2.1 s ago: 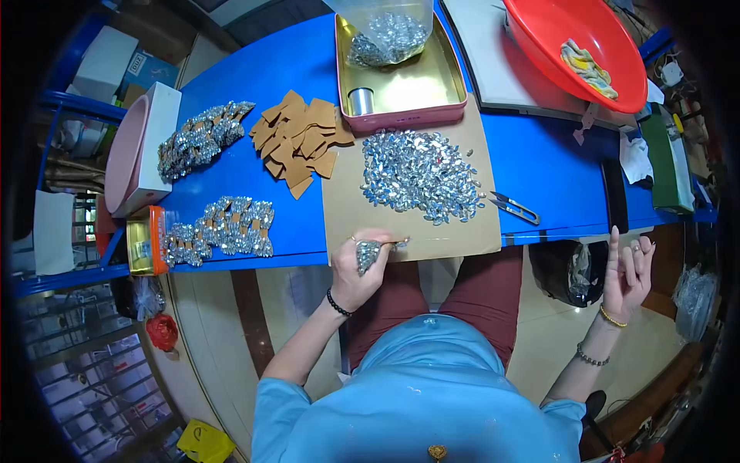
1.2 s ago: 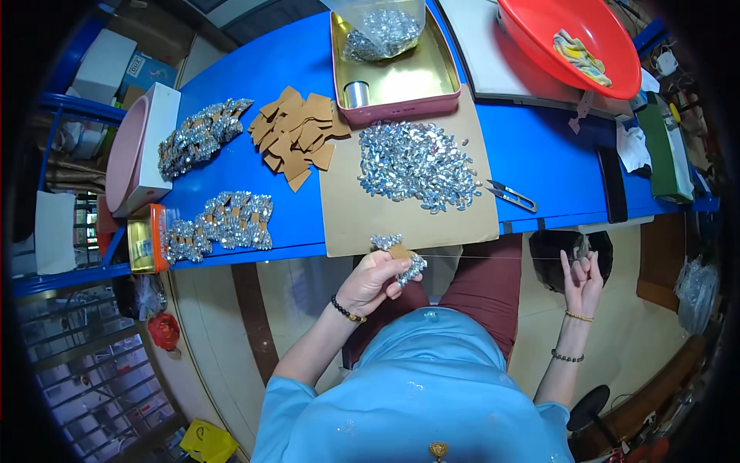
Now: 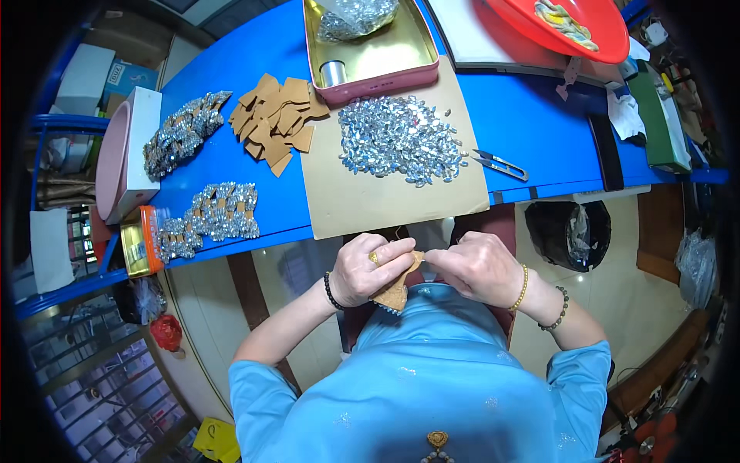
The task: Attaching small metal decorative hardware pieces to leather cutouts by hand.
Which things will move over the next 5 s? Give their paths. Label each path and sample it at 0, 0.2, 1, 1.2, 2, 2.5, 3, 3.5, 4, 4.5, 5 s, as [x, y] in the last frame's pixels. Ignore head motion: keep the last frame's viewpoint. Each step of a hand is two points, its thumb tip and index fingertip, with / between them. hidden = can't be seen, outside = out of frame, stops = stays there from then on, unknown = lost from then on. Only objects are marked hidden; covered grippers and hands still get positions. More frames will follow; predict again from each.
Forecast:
bow-shaped tan leather cutout with silver beads: [399, 282] [400, 282] [400, 287] [394, 285] [398, 298] [399, 298] [414, 273] [402, 243] [377, 224] [364, 219] [379, 222]
sewing needle with thin thread: [423, 256] [423, 257] [421, 262] [422, 270] [421, 273] [420, 274] [426, 285] [428, 274] [429, 263] [426, 261] [403, 233]
left hand: [399, 273]/[410, 254] [400, 273]/[413, 255] [402, 277]/[413, 260] [407, 286]/[416, 266] [398, 287]/[411, 269] [402, 287]/[412, 270] [415, 286]/[423, 287] [413, 260]/[420, 257] [393, 242]/[390, 236] [379, 231]/[373, 230] [395, 235]/[387, 239]
right hand: [445, 270]/[435, 259] [447, 272]/[432, 261] [446, 274]/[428, 264] [444, 277]/[429, 268] [449, 282]/[431, 274] [449, 283]/[430, 275] [439, 286]/[433, 285] [430, 261]/[427, 251] [464, 263]/[464, 265] [470, 234]/[471, 235] [412, 240]/[411, 235]

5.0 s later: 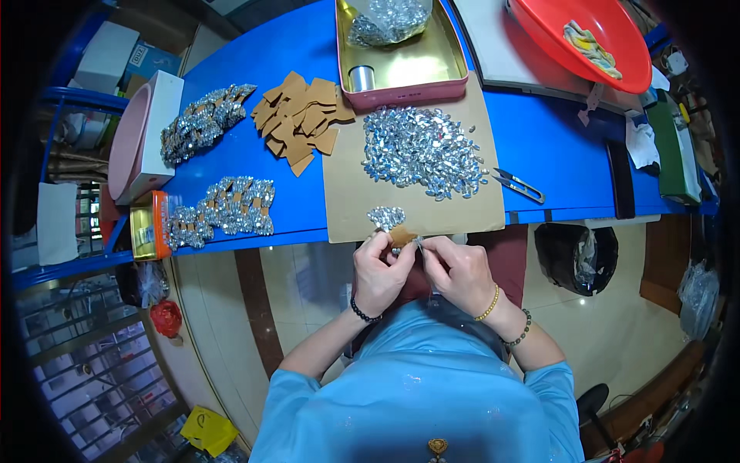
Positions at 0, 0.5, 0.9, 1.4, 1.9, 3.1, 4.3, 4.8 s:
bow-shaped tan leather cutout with silver beads: [397, 231] [401, 234] [433, 255] [416, 253] [415, 249] [432, 299] [441, 267] [438, 256]
sewing needle with thin thread: [420, 244] [422, 246] [442, 248] [468, 250] [492, 252] [445, 287] hidden hidden
left hand: [411, 245]/[402, 249] [413, 250]/[404, 251] [420, 267]/[422, 259] [424, 274]/[427, 264] [414, 274]/[420, 258] [424, 293]/[428, 288] [430, 279]/[434, 277] [433, 267]/[431, 262]
right hand: [428, 252]/[428, 247] [429, 250]/[430, 248] [446, 245]/[449, 247] [503, 205]/[498, 211] [564, 216]/[560, 217] [459, 299]/[447, 288] [448, 286]/[444, 279] [450, 285]/[454, 280]

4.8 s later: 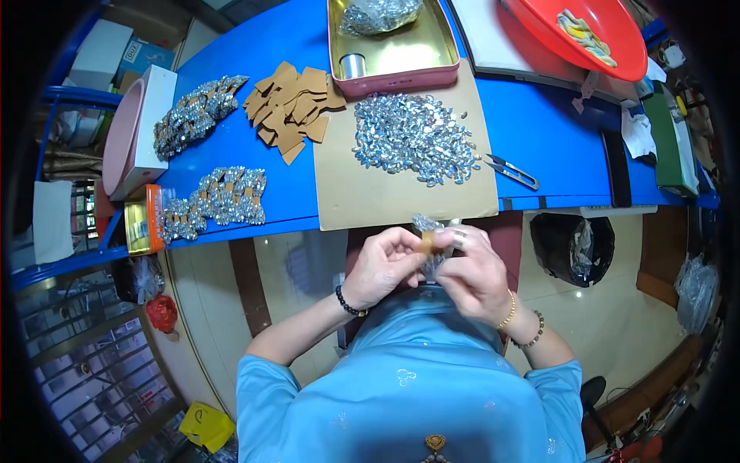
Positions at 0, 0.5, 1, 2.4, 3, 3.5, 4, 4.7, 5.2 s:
bow-shaped tan leather cutout with silver beads: [428, 243] [362, 199] [400, 212] [436, 242] [429, 238] [417, 245] [422, 270] [428, 292] [411, 274]
sewing needle with thin thread: hidden [480, 258] [417, 230] hidden hidden [472, 237] [509, 248] [501, 257] [418, 263]
left hand: [423, 254]/[421, 250] [363, 213]/[357, 208] [402, 228]/[398, 222] [413, 255]/[414, 248] [416, 260]/[414, 251] [400, 258]/[403, 249] [397, 290]/[404, 282] [395, 289]/[407, 284] [392, 286]/[400, 284]
right hand: [440, 272]/[443, 266] [553, 219]/[551, 224] [425, 238]/[426, 232] [427, 239]/[428, 245] [429, 235]/[425, 240] [523, 202]/[520, 209] [592, 200]/[586, 206] [519, 221]/[520, 222] [429, 294]/[423, 286]

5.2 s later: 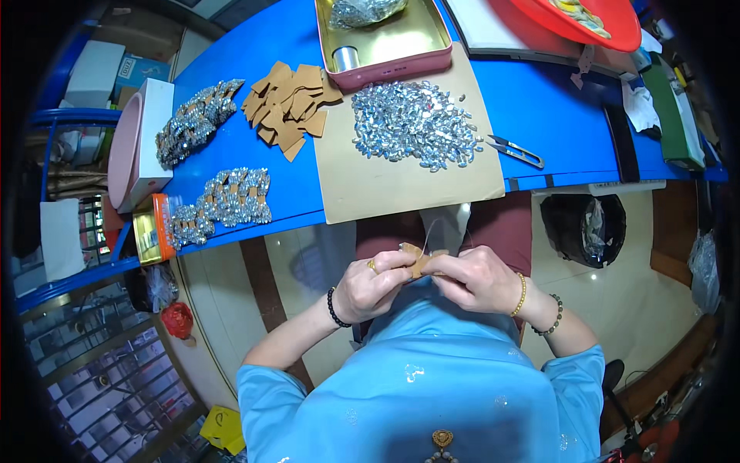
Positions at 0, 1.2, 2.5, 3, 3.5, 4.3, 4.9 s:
bow-shaped tan leather cutout with silver beads: [421, 260] [424, 259] [434, 284] [424, 269] [425, 253] stops
left hand: [403, 274]/[411, 271] [402, 274]/[409, 273] [421, 260]/[428, 268] [424, 252]/[431, 260] [412, 254]/[412, 257] [408, 252]/[419, 252] [411, 253]/[421, 255]
right hand: [440, 280]/[434, 271] [445, 281]/[431, 273] [436, 270]/[435, 268] [440, 254]/[437, 247] [509, 234]/[503, 240] [435, 263]/[434, 257] [434, 265]/[432, 259]

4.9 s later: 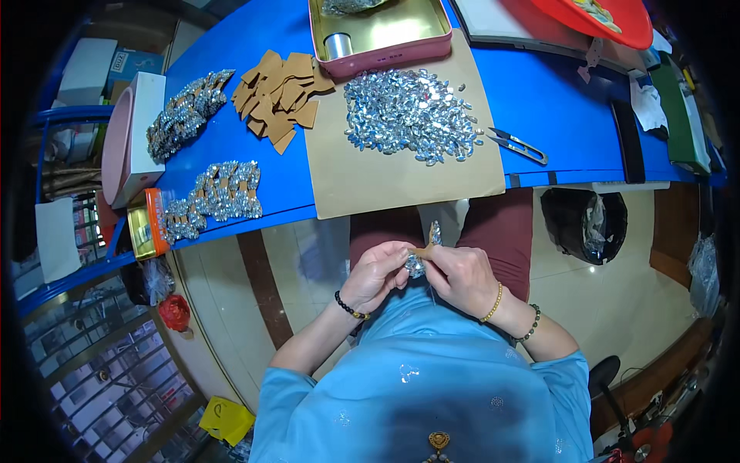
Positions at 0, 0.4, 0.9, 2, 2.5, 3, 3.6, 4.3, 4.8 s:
bow-shaped tan leather cutout with silver beads: [422, 252] [423, 250] [420, 238] [404, 272] [423, 256] [427, 268] [393, 245] [429, 261] [431, 263]
sewing needle with thin thread: [423, 262] [423, 258] hidden [471, 233] hidden hidden [509, 247] [442, 261] [441, 265]
left hand: [404, 250]/[415, 252] [410, 254]/[414, 250] [409, 256]/[409, 249] [402, 255]/[408, 250] [407, 249]/[418, 238] [423, 258]/[429, 251] [390, 244]/[394, 239] [431, 259]/[435, 254] [431, 259]/[438, 259]
right hand: [429, 263]/[427, 257] [428, 259]/[435, 259] [430, 241]/[431, 229] [542, 218]/[538, 213] [427, 276]/[432, 274] [439, 250]/[438, 246] [562, 219]/[558, 223] [447, 264]/[447, 263] [446, 267]/[445, 266]

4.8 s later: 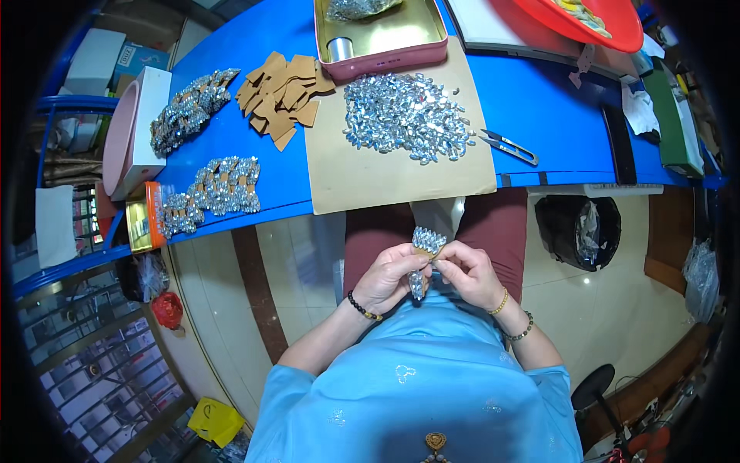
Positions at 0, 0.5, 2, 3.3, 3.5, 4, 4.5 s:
bow-shaped tan leather cutout with silver beads: [423, 259] [423, 260] [359, 204] [346, 176] stops
sewing needle with thin thread: [434, 262] [432, 261] [455, 216] [434, 179] [433, 180] [433, 180] [436, 192]
right hand: [438, 263]/[437, 263] [437, 260]/[436, 263] [551, 200]/[548, 213] [440, 184]/[440, 180] [442, 185]/[439, 179] [442, 188]/[439, 182] [453, 170]/[454, 169]

